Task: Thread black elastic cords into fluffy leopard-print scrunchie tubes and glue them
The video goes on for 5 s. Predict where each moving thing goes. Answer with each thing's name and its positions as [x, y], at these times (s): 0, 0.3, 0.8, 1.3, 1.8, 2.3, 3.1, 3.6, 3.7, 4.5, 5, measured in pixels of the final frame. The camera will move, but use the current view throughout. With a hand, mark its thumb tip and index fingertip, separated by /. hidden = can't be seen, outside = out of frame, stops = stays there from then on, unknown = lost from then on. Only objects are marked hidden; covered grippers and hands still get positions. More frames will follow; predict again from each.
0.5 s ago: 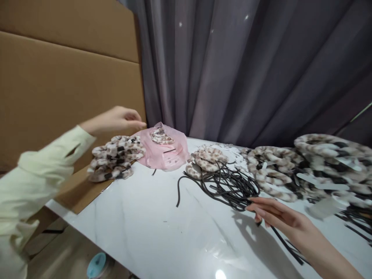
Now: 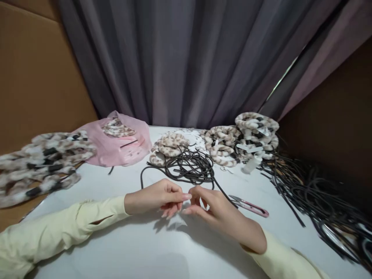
left hand: [191, 194]/[177, 209] [194, 198]/[183, 211] [190, 190]/[191, 204] [185, 183]/[196, 199] [182, 177]/[200, 198] [185, 185]/[202, 200] [182, 214]/[196, 204] [181, 207]/[199, 195] [181, 207]/[198, 193] [185, 206]/[199, 190] [185, 208]/[198, 198]
right hand: [185, 207]/[190, 206] [187, 195]/[197, 213] [197, 180]/[200, 195] [193, 191]/[192, 200] [202, 187]/[204, 194] [195, 193]/[199, 205] [194, 202]/[196, 207] [198, 193]/[195, 205] [197, 196]/[196, 210] [189, 200]/[186, 215] [195, 202]/[197, 207]

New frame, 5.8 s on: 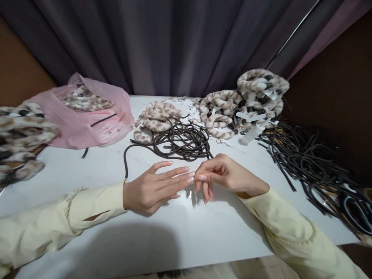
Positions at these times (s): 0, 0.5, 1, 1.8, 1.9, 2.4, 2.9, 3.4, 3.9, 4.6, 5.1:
left hand: [173, 194]/[193, 182] [176, 208]/[196, 202] [176, 207]/[197, 200] [177, 185]/[185, 141] [178, 185]/[185, 142] [178, 185]/[187, 145] [177, 184]/[188, 147] [179, 186]/[187, 145] [180, 188]/[192, 149] [176, 186]/[193, 146] [175, 191]/[198, 156]
right hand: [195, 179]/[196, 190] [185, 191]/[185, 193] [176, 188]/[171, 185] [181, 178]/[172, 197] [181, 179]/[176, 199] [182, 178]/[180, 199] [183, 177]/[179, 200] [181, 184]/[178, 193] [183, 180]/[180, 198] [181, 184]/[176, 191] [186, 187]/[172, 185]

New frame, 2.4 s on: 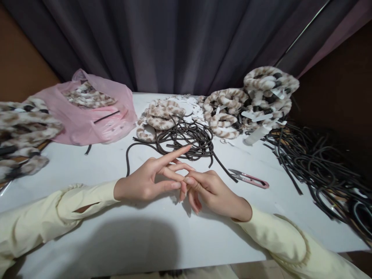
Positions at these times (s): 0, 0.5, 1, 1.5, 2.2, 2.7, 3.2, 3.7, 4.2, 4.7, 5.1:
left hand: [182, 185]/[191, 144] [181, 184]/[193, 146] [182, 186]/[191, 145] [183, 189]/[197, 149] [180, 186]/[199, 146] [179, 191]/[205, 156] [178, 191]/[204, 156] [175, 194]/[204, 162] [176, 194]/[206, 163] stops
right hand: [185, 178]/[182, 199] [187, 177]/[182, 200] [185, 184]/[181, 193] [187, 180]/[183, 199] [185, 184]/[180, 192] [190, 188]/[176, 185] [189, 191]/[175, 184] [191, 194]/[177, 186] [189, 194]/[178, 190] [189, 197]/[175, 190] [187, 197]/[175, 195]

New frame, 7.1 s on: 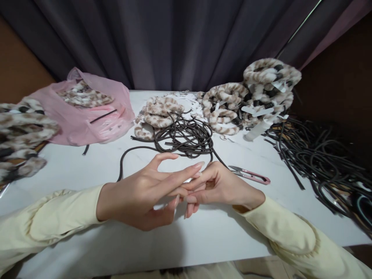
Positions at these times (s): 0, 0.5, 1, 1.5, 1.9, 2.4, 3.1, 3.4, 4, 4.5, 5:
left hand: [176, 198]/[207, 166] [177, 193]/[204, 155] [179, 188]/[203, 151] [178, 187]/[199, 148] [180, 186]/[200, 147] [180, 186]/[199, 147] [181, 184]/[197, 147] [182, 186]/[200, 148] [180, 183]/[198, 147] [179, 182]/[196, 145] [179, 179]/[197, 143]
right hand: [188, 202]/[174, 196] [187, 197]/[173, 200] [186, 186]/[180, 203] [186, 187]/[179, 201] [185, 184]/[180, 201] [185, 186]/[180, 202] [186, 183]/[183, 201] [185, 181]/[183, 201] [185, 183]/[182, 200] [184, 179]/[180, 197] [185, 177]/[180, 193]

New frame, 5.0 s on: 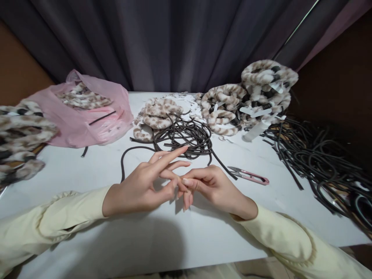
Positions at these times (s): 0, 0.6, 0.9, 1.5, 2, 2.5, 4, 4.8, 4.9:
left hand: [177, 180]/[194, 144] [177, 180]/[196, 145] [175, 185]/[191, 157] [172, 184]/[185, 158] [173, 185]/[184, 160] [173, 184]/[185, 163] [179, 179]/[187, 157] stops
right hand: [182, 179]/[178, 195] [183, 178]/[178, 192] [178, 180]/[177, 191] [180, 176]/[176, 190] [182, 180]/[170, 178] [180, 182]/[171, 181] [179, 184]/[176, 181] [186, 178]/[176, 190] [186, 178]/[174, 187]

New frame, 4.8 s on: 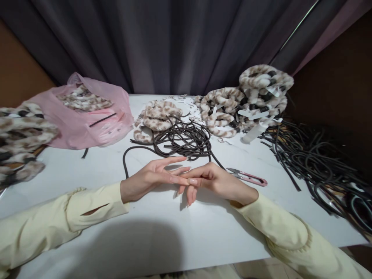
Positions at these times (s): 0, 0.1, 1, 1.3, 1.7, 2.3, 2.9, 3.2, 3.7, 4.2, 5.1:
left hand: [180, 179]/[188, 159] [180, 179]/[187, 158] [182, 181]/[183, 156] [182, 183]/[185, 158] [181, 181]/[183, 156] [182, 181]/[182, 156] [181, 179]/[181, 153] [180, 176]/[180, 153] [180, 173]/[183, 154] stops
right hand: [185, 179]/[176, 191] [186, 180]/[174, 189] [181, 184]/[178, 188] [182, 187]/[178, 187] [181, 189]/[178, 189] [182, 187]/[179, 189] [180, 184]/[177, 187] [185, 179]/[174, 177] [193, 181]/[180, 178] stops

